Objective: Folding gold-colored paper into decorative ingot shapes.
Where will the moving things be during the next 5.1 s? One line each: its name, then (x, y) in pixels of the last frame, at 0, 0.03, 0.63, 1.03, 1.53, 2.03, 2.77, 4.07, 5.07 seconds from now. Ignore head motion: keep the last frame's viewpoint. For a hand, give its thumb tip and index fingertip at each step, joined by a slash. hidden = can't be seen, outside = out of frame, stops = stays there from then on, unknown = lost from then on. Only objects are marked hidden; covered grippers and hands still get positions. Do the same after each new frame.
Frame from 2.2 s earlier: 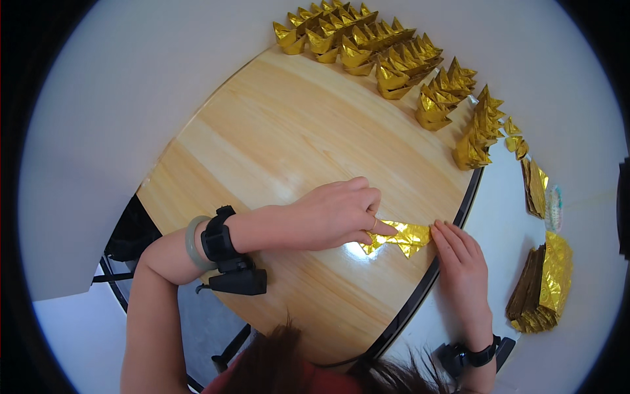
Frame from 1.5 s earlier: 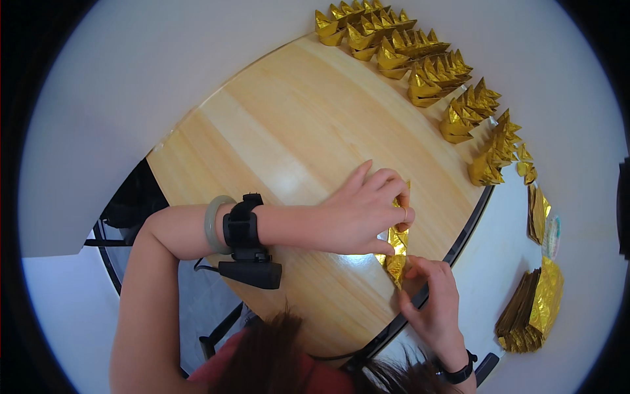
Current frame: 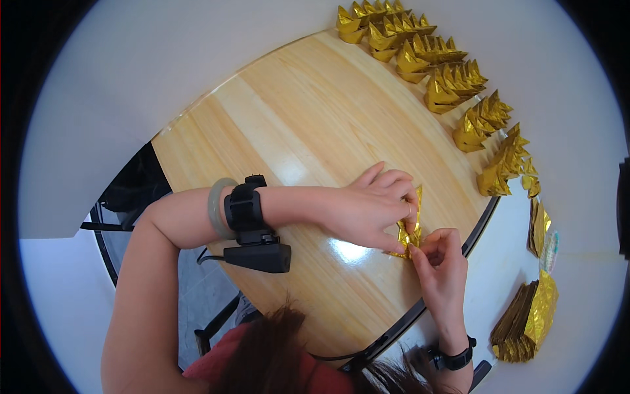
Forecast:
folded gold paper ingot: (409, 236) (409, 237) (409, 237) (408, 235) (391, 246) (389, 245) (394, 243) (386, 242) (388, 247)
left hand: (389, 255)/(404, 228) (391, 254)/(404, 229) (390, 252)/(403, 227) (394, 250)/(410, 223) (400, 236)/(389, 225) (393, 233)/(388, 223) (394, 232)/(387, 220) (381, 234)/(386, 227) (388, 245)/(390, 238)
right hand: (414, 250)/(431, 240) (414, 250)/(430, 240) (412, 250)/(426, 245) (410, 250)/(425, 244) (411, 249)/(422, 238) (408, 257)/(418, 239) (392, 323)/(416, 269) (415, 266)/(416, 250) (407, 264)/(406, 256)

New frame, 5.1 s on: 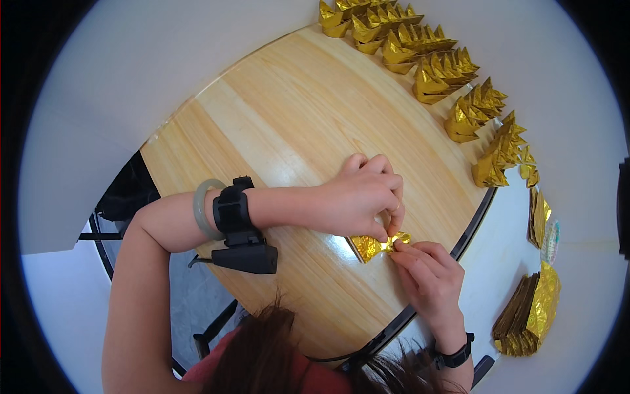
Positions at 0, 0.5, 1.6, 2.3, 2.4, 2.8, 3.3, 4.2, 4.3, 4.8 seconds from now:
folded gold paper ingot: (380, 245) (382, 246) (394, 231) (396, 240) (396, 243) (398, 238) (394, 238) (385, 237) (385, 236) (390, 238)
left hand: (380, 243)/(382, 236) (380, 243)/(379, 237) (377, 210)/(392, 218) (376, 250)/(393, 228) (376, 250)/(393, 227) (376, 254)/(394, 223) (391, 229)/(383, 211) (379, 225)/(375, 220) stops
right hand: (401, 262)/(399, 254) (412, 255)/(419, 232) (414, 256)/(408, 235) (408, 281)/(397, 268) (409, 278)/(403, 261) (405, 252)/(416, 237) (404, 246)/(418, 226) (380, 294)/(401, 245) (379, 302)/(401, 249) (402, 277)/(412, 249)

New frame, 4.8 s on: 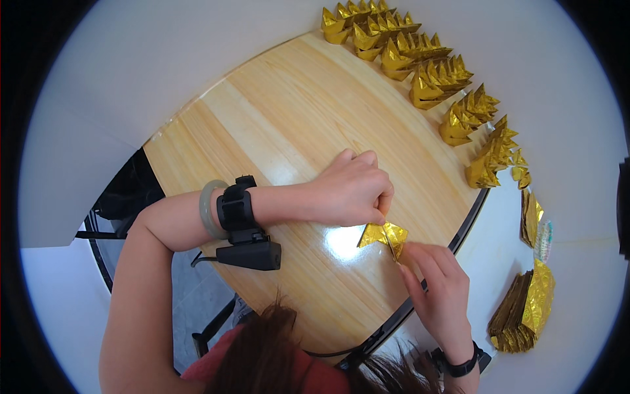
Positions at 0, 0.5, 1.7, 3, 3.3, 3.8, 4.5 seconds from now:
folded gold paper ingot: (386, 235) (382, 234) (385, 233) (387, 229) (387, 232) (385, 236) (399, 228)
left hand: (375, 225)/(370, 218) (372, 224)/(373, 222) (374, 229)/(373, 219) (372, 239)/(380, 216) (372, 242)/(389, 229) (375, 237)/(385, 228) (393, 231)/(394, 225)
right hand: (399, 273)/(407, 245) (404, 250)/(403, 229) (400, 258)/(399, 246) (397, 253)/(397, 242) (403, 255)/(399, 239) (391, 250)/(411, 229) (407, 235)/(404, 232)

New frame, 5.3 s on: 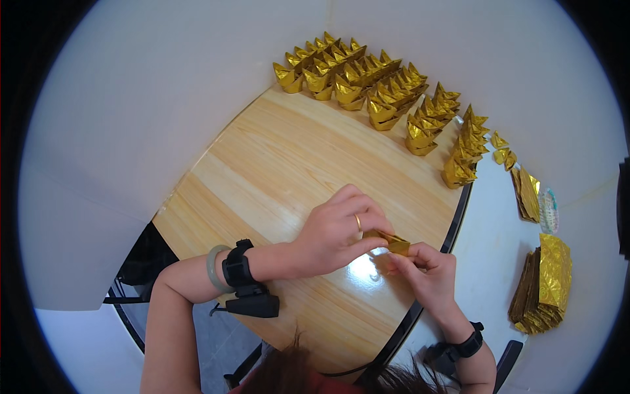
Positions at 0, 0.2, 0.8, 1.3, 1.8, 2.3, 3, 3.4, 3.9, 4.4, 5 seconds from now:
folded gold paper ingot: (391, 242) (392, 244) (396, 247) (397, 254) (394, 262) (398, 253) (398, 242) (398, 241) (397, 259) (395, 266) (391, 271)
left hand: (380, 245)/(387, 235) (379, 245)/(384, 232) (383, 237)/(382, 231) (383, 240)/(384, 235) (385, 238)/(383, 252) (384, 227)/(388, 240) (380, 226)/(390, 229) (379, 244)/(385, 226) (380, 264)/(390, 233) (376, 272)/(377, 264) (375, 280)/(376, 270)
right hand: (391, 258)/(392, 255) (389, 260)/(392, 255) (416, 244)/(395, 228) (409, 247)/(386, 242) (410, 251)/(400, 241) (416, 247)/(407, 225) (418, 241)/(409, 227) (397, 269)/(410, 221) (404, 276)/(406, 243) (406, 288)/(410, 267) (410, 288)/(411, 275)

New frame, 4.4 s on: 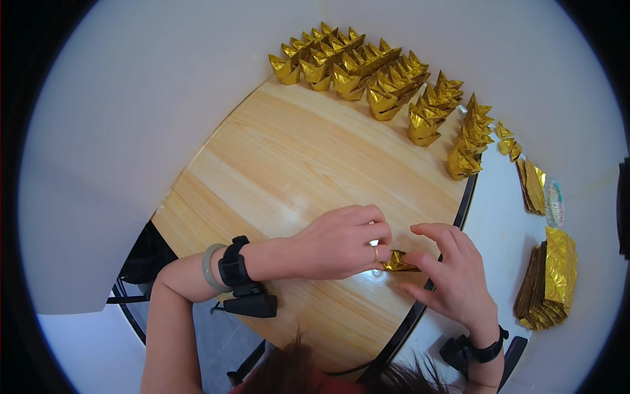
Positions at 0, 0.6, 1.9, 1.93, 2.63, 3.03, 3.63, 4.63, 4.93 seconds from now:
folded gold paper ingot: (398, 261) (394, 266) (393, 270) (394, 272) (271, 86) stops
left hand: (378, 266)/(379, 258) (377, 276)/(378, 265) (371, 260)/(385, 255) (372, 264)/(385, 260) (268, 95)/(269, 93) (267, 91)/(269, 91) (270, 87)/(271, 88) (350, 152)/(349, 153) (363, 172)/(363, 173)
right hand: (409, 284)/(413, 262) (414, 284)/(414, 270) (430, 277)/(437, 263) (431, 273)/(438, 261) (412, 252)/(412, 249) (410, 251)/(409, 248) (409, 252)/(410, 249) (522, 249)/(550, 231) (516, 267)/(543, 255)

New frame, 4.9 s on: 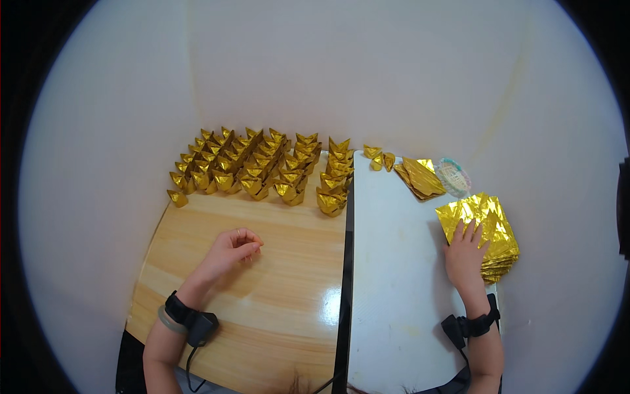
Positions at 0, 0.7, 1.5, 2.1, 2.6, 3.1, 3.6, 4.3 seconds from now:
gold foil paper sheet: (474, 224) (306, 291) (297, 278) (295, 282) (292, 264) (294, 260) (293, 270) (294, 276)
left hand: (258, 246)/(260, 246) (268, 252)/(278, 252) (290, 293)/(292, 270) (272, 278)/(277, 267) (267, 271)/(251, 228) (279, 286)/(286, 251) (307, 336)/(316, 286) (301, 322)/(310, 283)
right hand: (443, 249)/(462, 223) (334, 314)/(322, 302) (317, 306)/(313, 262) (332, 290)/(325, 262) (343, 266)/(348, 218) (322, 294)/(320, 246) (307, 339)/(299, 288) (318, 308)/(321, 254)

